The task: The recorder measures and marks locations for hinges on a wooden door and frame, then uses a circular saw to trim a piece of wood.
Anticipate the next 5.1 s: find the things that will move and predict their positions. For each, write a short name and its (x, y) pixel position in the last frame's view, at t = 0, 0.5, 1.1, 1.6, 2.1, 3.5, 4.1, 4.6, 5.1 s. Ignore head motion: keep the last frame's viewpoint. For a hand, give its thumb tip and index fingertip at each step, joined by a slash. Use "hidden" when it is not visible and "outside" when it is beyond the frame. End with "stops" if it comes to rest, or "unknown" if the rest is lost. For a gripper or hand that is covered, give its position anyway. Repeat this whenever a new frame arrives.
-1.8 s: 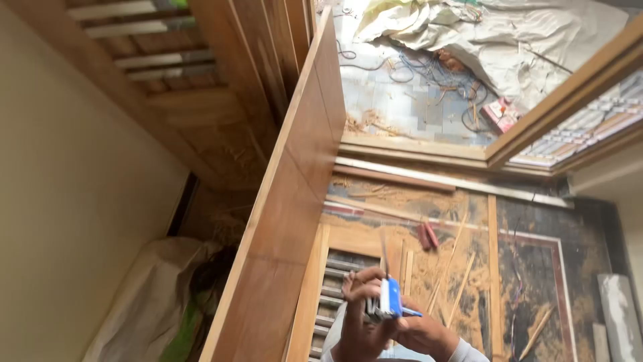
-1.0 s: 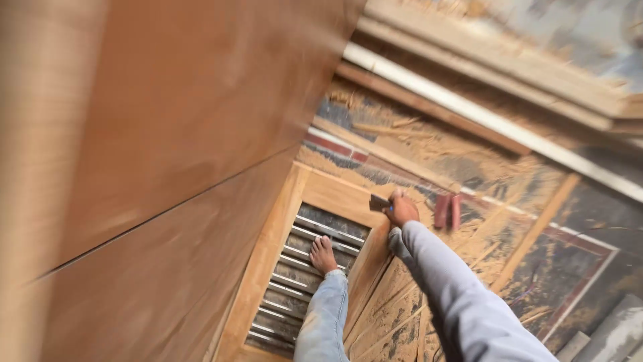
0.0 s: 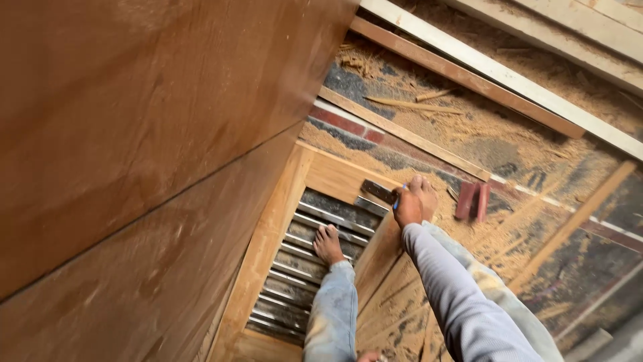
blue pen: (399, 197) outside hidden hidden hidden hidden hidden hidden outside
left hand: (348, 285)/(342, 281) outside unknown
right hand: (396, 193)/(398, 188) outside unknown

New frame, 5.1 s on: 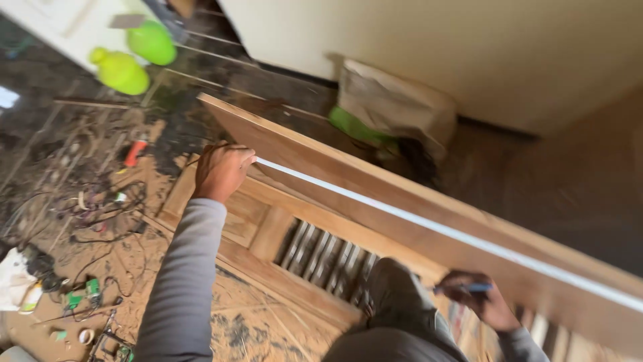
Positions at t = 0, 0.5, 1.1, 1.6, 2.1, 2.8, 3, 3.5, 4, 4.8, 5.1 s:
blue tape measure: (233, 157) (169, 83) (194, 92) (194, 91) (196, 85) (306, 134) (304, 136) (304, 136) (304, 136) (305, 136) (304, 130)
blue pen: (465, 288) (314, 157) (256, 126) (231, 134) (279, 173) (486, 231) (490, 225) (486, 218) (485, 217) (483, 218) (507, 249)
left hand: (255, 156)/(253, 154) (179, 79)/(178, 83) (202, 93)/(203, 97) (201, 91)/(203, 95) (207, 90)/(206, 94) (316, 138)/(313, 140) (319, 141)/(311, 142) (318, 142)/(309, 141) (317, 141)/(310, 140) (317, 140)/(310, 140) (317, 135)/(311, 133)
right hand: (448, 293)/(441, 290) (306, 166)/(298, 158) (248, 129)/(248, 124) (223, 134)/(226, 131) (271, 169)/(278, 165) (475, 221)/(476, 220) (479, 218)/(477, 216) (473, 213)/(476, 207) (473, 211)/(475, 206) (471, 213)/(472, 208) (498, 237)/(492, 232)

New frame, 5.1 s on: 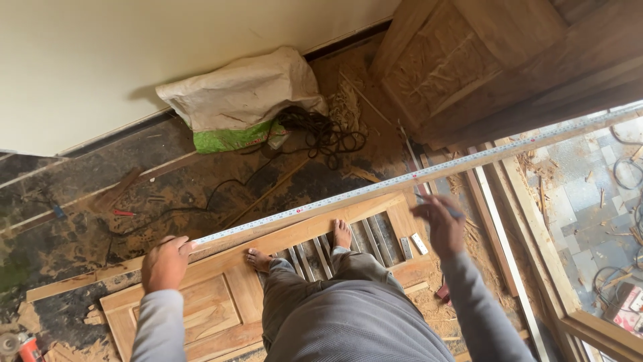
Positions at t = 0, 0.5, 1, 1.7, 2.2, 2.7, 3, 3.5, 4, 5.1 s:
blue tape measure: (174, 250) (129, 291) (175, 297) (167, 342) (150, 302) (160, 296) (161, 294) (148, 286) (148, 289) (159, 287)
blue pen: (445, 207) (399, 213) (283, 237) (104, 275) (69, 298) (69, 295) (73, 288) (87, 269) (89, 280) (118, 272)
left hand: (193, 243)/(185, 243) (147, 278)/(145, 280) (194, 287)/(195, 286) (179, 312)/(185, 313) (149, 288)/(154, 282) (175, 278)/(178, 274) (173, 277)/(177, 277) (143, 277)/(149, 278) (142, 275)/(148, 277) (176, 279)/(177, 270)
right hand: (431, 202)/(422, 197) (413, 198)/(394, 197) (412, 193)/(404, 197) (91, 288)/(94, 279) (68, 310)/(60, 305) (67, 307)/(63, 302) (69, 302)/(69, 295) (79, 281)/(78, 279) (82, 288)/(76, 287) (110, 277)/(108, 271)

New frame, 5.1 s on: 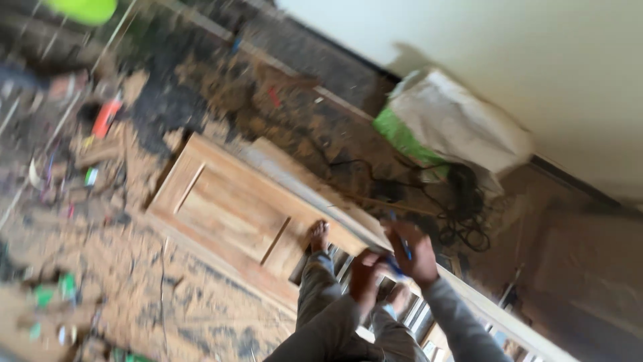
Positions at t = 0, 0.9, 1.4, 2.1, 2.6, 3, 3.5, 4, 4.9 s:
blue tape measure: (390, 266) outside outside outside outside outside outside (461, 310) outside
blue pen: (401, 237) outside outside outside outside outside hidden hidden outside
left hand: (382, 259)/(387, 253) outside outside outside outside outside (396, 264)/(392, 258) (347, 223)/(350, 223) (372, 238)/(367, 237)
right hand: (389, 233)/(388, 223) outside outside outside outside outside unknown

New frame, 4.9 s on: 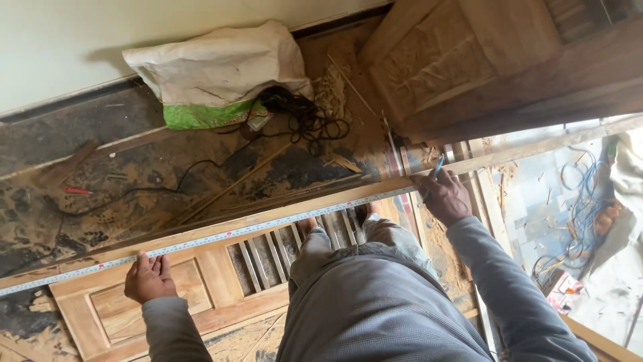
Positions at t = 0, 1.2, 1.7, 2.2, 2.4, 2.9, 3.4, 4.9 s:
blue tape measure: (432, 188) (406, 218) (344, 253) (319, 302) (334, 297) hidden hidden hidden
blue pen: (436, 169) (410, 207) (352, 235) (403, 225) (423, 221) (473, 211) (467, 204) (426, 183)
steel hinge: hidden hidden hidden hidden (558, 299) (444, 223) (444, 218) (394, 190)
left hand: (139, 254)/(145, 253) (145, 281)/(150, 276) (322, 239)/(336, 222) (329, 301)/(330, 294) (345, 302)/(339, 275) (336, 279)/(331, 280) (460, 247)/(438, 221) (370, 201)/(379, 182)
right hand: (424, 185)/(415, 180) (398, 215)/(398, 215) (351, 261)/(344, 239) unknown

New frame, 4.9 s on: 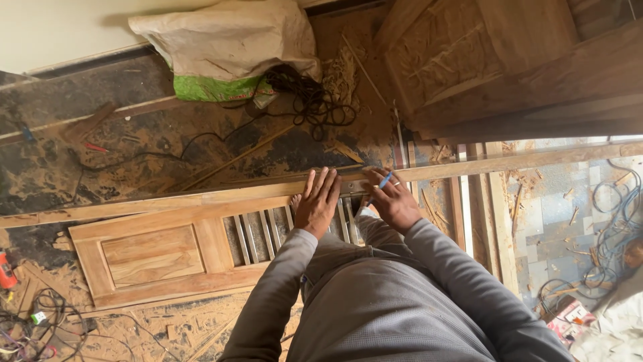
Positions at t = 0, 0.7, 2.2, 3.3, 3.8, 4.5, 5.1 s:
blue pen: (383, 183) (376, 188) (387, 199) (306, 169) (310, 167) (328, 168) (393, 135)
steel hinge: (351, 186) (338, 188) (350, 181) (321, 187) (320, 189) (322, 187) (313, 201)
left hand: (328, 194)/(337, 176) (315, 198)/(318, 182) (345, 196)/(346, 177) (347, 192)/(340, 183) (346, 195)/(339, 184) (344, 195)/(339, 185) (314, 213)/(312, 207)
right hand: (369, 195)/(365, 181) (367, 196)/(357, 189) (376, 192)/(373, 178) (309, 178)/(309, 168) (315, 173)/(319, 167) (326, 179)/(328, 170) (372, 144)/(369, 139)

